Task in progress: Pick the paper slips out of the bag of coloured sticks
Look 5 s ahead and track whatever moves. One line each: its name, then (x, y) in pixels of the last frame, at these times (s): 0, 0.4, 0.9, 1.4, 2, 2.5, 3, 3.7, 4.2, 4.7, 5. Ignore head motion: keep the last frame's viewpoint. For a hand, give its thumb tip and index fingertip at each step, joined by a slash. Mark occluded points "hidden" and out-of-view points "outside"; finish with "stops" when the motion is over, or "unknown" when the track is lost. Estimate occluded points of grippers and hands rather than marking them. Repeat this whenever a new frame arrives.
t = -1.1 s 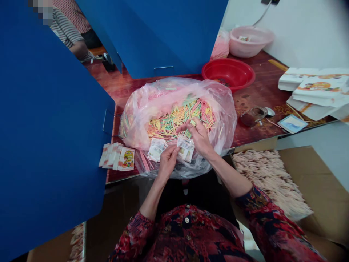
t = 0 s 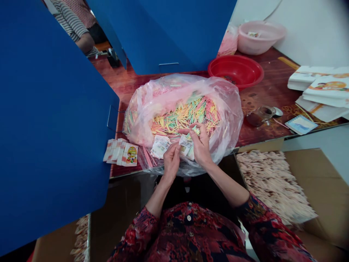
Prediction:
small printed packet: (186, 144) (182, 141) (186, 148) (187, 149) hidden hidden (190, 151) stops
small printed packet: (160, 146) (160, 146) (160, 146) (160, 146) (161, 146) (173, 147) (182, 145) (180, 140) (175, 139) (178, 140) (179, 141)
left hand: (180, 145)/(184, 143) (177, 142)/(181, 142) (186, 148)/(185, 144) (158, 146)/(156, 142) (153, 142)/(154, 141) (171, 146)/(169, 146) (178, 145)/(176, 148) (174, 141)/(174, 142) (168, 141)/(169, 143) (171, 141)/(172, 142) (172, 142)/(173, 143)
right hand: (190, 130)/(190, 130) (183, 137)/(184, 130) (186, 138)/(186, 138) (190, 141)/(188, 138) (174, 140)/(171, 139) (173, 139)/(177, 144) (181, 139)/(184, 143) (202, 118)/(197, 118) (201, 114)/(200, 116) (200, 117)/(203, 113) (195, 125)/(193, 118)

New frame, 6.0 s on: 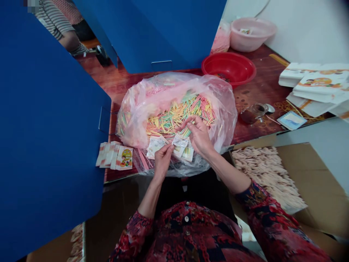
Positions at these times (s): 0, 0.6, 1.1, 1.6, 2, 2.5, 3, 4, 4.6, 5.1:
small printed packet: (180, 145) (180, 145) (175, 140) (175, 140) (174, 138) (182, 142) (185, 149) (188, 151) stops
small printed packet: (156, 146) (156, 146) (156, 146) (156, 146) (156, 146) (156, 146) (160, 147) (178, 141) (174, 142) (172, 141)
left hand: (174, 146)/(175, 143) (174, 145)/(175, 142) (172, 143)/(171, 140) (172, 144)/(170, 139) (170, 142)/(169, 139) (177, 144)/(177, 142) (156, 147)/(154, 140) (173, 138)/(175, 142) (168, 139)/(171, 142) (167, 139)/(169, 142)
right hand: (186, 122)/(188, 122) (183, 127)/(181, 129) (179, 135)/(178, 126) (181, 135)/(178, 128) (180, 136)/(180, 135) (181, 135)/(183, 134) (187, 141)/(186, 141) (186, 125)/(188, 132) (206, 110)/(201, 110) (208, 103)/(207, 106)

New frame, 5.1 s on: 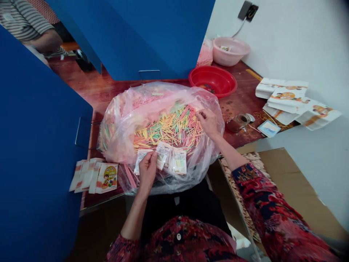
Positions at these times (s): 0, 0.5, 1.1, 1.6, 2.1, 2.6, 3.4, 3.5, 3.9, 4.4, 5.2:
small printed packet: (162, 154) (162, 156) (167, 154) (169, 155) (158, 153) (158, 154) (165, 155) (164, 155) (165, 154) (177, 163) (173, 168)
bunch of yellow and pink sticks: (197, 115) (182, 131) (184, 134) (175, 144) hidden hidden hidden hidden hidden hidden hidden
left hand: (156, 153)/(159, 155) (156, 154)/(159, 157) (161, 154)/(163, 152) (163, 155)/(166, 152) (152, 155)/(153, 151) (153, 156)/(154, 153) (159, 156)/(160, 153) (158, 156)/(159, 153) (160, 157)/(161, 153) (165, 165)/(162, 161) (142, 160)/(140, 161)
right hand: (197, 114)/(196, 116) (182, 132)/(179, 130) (180, 130)/(183, 131) (169, 142)/(172, 143) (174, 141)/(172, 142) (174, 143)/(173, 143) (169, 145)/(163, 148) (169, 143)/(159, 143) (167, 147)/(170, 151) (174, 152)/(174, 154) (164, 154)/(162, 149)

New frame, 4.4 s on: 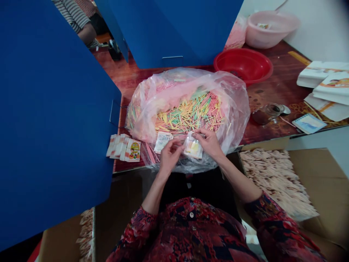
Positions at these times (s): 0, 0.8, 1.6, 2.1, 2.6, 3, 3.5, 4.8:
small printed packet: (162, 142) (165, 142) (182, 138) (181, 140) (178, 139) (179, 140) (174, 134) (177, 126)
left hand: (183, 145)/(180, 142) (162, 139)/(160, 140) (177, 136)/(179, 139) (175, 138)/(177, 140) (172, 137)/(174, 140) (173, 138)/(175, 141) (172, 132)/(174, 135) (177, 124)/(177, 127)
right hand: (192, 134)/(192, 137) (182, 136)/(181, 131) (206, 115)/(206, 118) unknown

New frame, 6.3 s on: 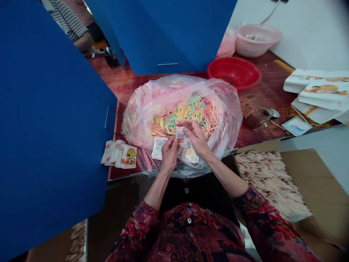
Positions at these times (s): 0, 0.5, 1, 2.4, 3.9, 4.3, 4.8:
small printed packet: (182, 138) (182, 139) (175, 141) (180, 142) (191, 150) stops
left hand: (179, 138)/(179, 136) (179, 140)/(177, 137) (176, 143)/(171, 140) (179, 144)/(175, 141) (166, 147)/(164, 143) (157, 145)/(154, 146) (154, 144)/(155, 143)
right hand: (183, 128)/(182, 126) (185, 131)/(187, 134) (202, 132)/(197, 132) (186, 127)/(188, 126) (189, 138)/(190, 139) (191, 139)/(189, 138) (176, 140)/(174, 138)

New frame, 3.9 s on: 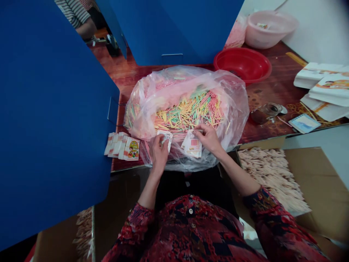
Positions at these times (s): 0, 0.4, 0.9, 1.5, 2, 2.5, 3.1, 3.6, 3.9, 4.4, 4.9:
small printed packet: (166, 140) (164, 141) (165, 141) (167, 141) (178, 135) (179, 131) (178, 129) (177, 130) (179, 131) (186, 132) (187, 135)
bunch of pink sticks: hidden hidden hidden hidden hidden hidden hidden (213, 107) (203, 116) (204, 113) (194, 124)
left hand: (169, 140)/(167, 137) (160, 139)/(157, 139) (157, 137)/(158, 136) (165, 137)/(165, 137) (175, 136)/(174, 137) (173, 131)/(175, 133) (172, 130)/(174, 131) (172, 131)/(174, 132) (174, 132)/(176, 133) (181, 133)/(182, 133) (182, 135)/(183, 134)
right hand: (193, 132)/(193, 133) (194, 134)/(192, 132) (179, 133)/(177, 132) (170, 132)/(176, 136) (179, 131)/(187, 135) (214, 107)/(209, 107) (213, 105)/(208, 106) (211, 108)/(211, 110) (203, 116)/(202, 118) (205, 110)/(205, 111) (196, 124)/(193, 125)

